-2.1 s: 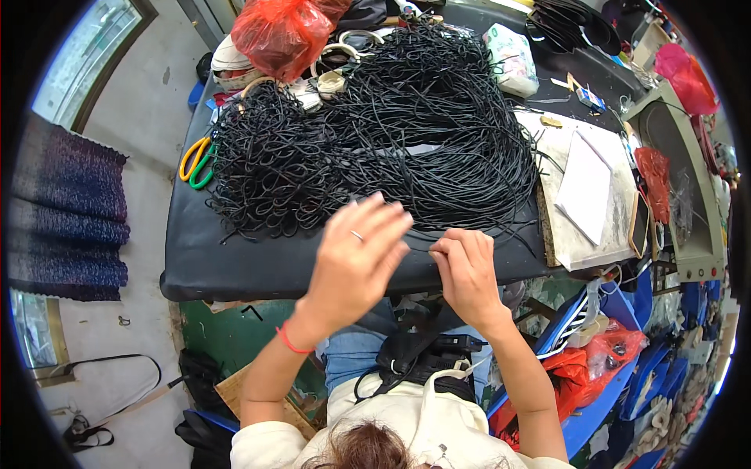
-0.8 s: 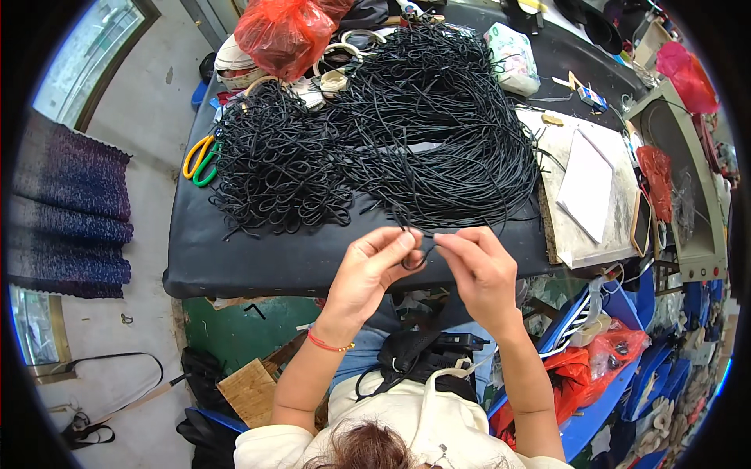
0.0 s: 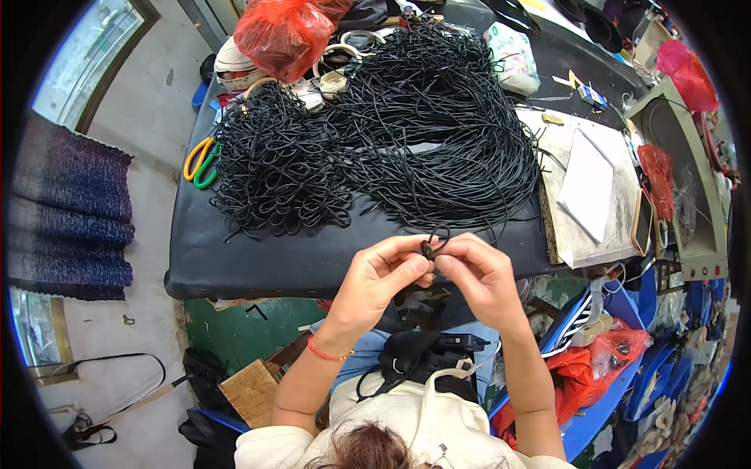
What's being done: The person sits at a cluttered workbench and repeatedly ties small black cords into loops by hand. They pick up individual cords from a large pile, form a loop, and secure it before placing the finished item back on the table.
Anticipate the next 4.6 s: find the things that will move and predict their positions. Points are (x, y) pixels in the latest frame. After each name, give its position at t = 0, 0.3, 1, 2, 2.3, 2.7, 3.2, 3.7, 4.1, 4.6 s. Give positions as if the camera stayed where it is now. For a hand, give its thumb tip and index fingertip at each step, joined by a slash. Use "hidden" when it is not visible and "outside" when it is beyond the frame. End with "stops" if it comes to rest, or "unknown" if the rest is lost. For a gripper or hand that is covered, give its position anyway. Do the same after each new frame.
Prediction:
short black cord: (431, 245) (422, 255) (420, 264) (431, 270) (442, 271) (432, 259) (428, 257) (407, 236) (427, 258) (424, 246)
left hand: (420, 261)/(429, 241) (413, 256)/(420, 243) (423, 275)/(425, 265) (432, 281)/(433, 279) (434, 288)/(438, 274) (429, 268)/(432, 261) (424, 263)/(422, 263) (417, 245)/(429, 237) (434, 269)/(445, 266) (420, 250)/(425, 243)
right hand: (443, 259)/(438, 251) (434, 282)/(421, 269) (427, 263)/(429, 249) (442, 253)/(444, 271) (451, 235)/(454, 259) (443, 259)/(442, 258) (440, 269)/(436, 261) (447, 260)/(444, 254) (445, 246)/(433, 251) (446, 256)/(445, 241)

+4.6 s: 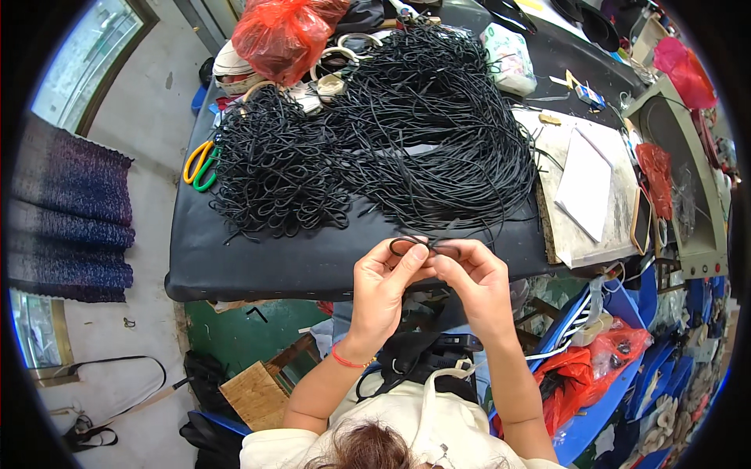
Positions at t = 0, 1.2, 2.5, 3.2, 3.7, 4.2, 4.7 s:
short black cord: (422, 246) (399, 244) hidden hidden hidden hidden hidden
short black cord: hidden hidden (401, 226) (424, 242) (390, 238) (406, 239) (425, 241)
left hand: (419, 250)/(424, 244) (401, 248)/(403, 242) (393, 221)/(403, 218) (406, 252)/(414, 245) (376, 229)/(387, 226) (401, 248)/(411, 247) (410, 257)/(419, 244)
right hand: (444, 256)/(443, 241) (438, 238)/(441, 239) (417, 228)/(416, 215) (446, 212)/(453, 204) (421, 249)/(415, 232) (425, 252)/(422, 238) (436, 254)/(434, 245)

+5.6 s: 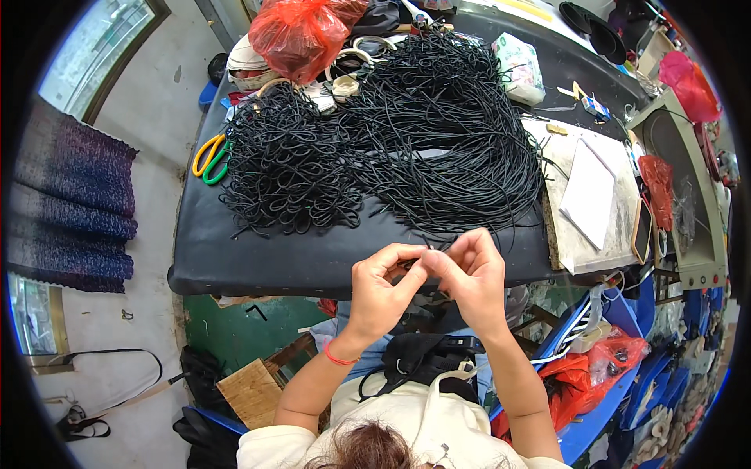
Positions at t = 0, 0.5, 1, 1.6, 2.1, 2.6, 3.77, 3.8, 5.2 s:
short black cord: (422, 256) (433, 269) (435, 269) (450, 270) (435, 252) (423, 240) (438, 253) (439, 253) (261, 134)
left hand: (424, 263)/(427, 251) (427, 280)/(424, 252) (431, 278)/(436, 267) (443, 277)/(442, 270) (431, 257)/(433, 260) (429, 240)/(441, 232) (436, 258)/(438, 254) (436, 258)/(437, 256) (281, 131)/(266, 132)
right hand: (432, 253)/(439, 242) (444, 245)/(443, 250) (449, 244)/(450, 254) (458, 234)/(462, 263) (444, 265)/(438, 256) (443, 265)/(435, 258) (449, 259)/(451, 249) (449, 259)/(451, 250) (503, 197)/(508, 190)

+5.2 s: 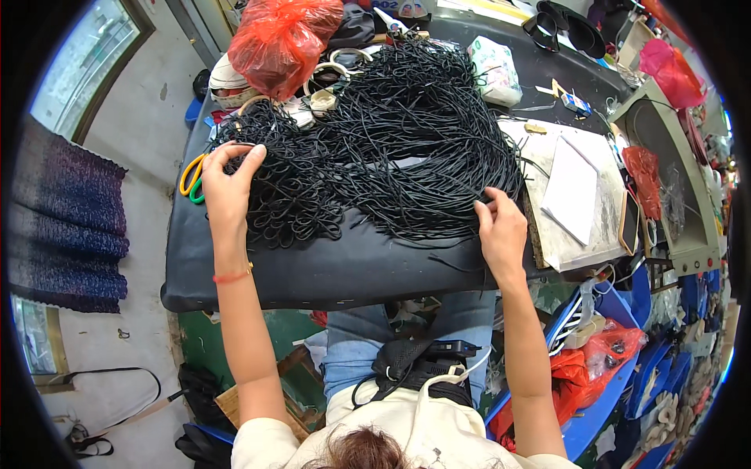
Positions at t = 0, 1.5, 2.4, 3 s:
short black cord: (482, 198) (350, 261) (311, 288) (376, 274)
left hand: (263, 150)/(249, 152) (340, 253)/(346, 246) (309, 292)/(315, 286) (373, 277)/(375, 267)
right hand: (483, 201)/(488, 194) (520, 225)/(533, 215) (620, 224)/(638, 232) (431, 289)/(439, 266)

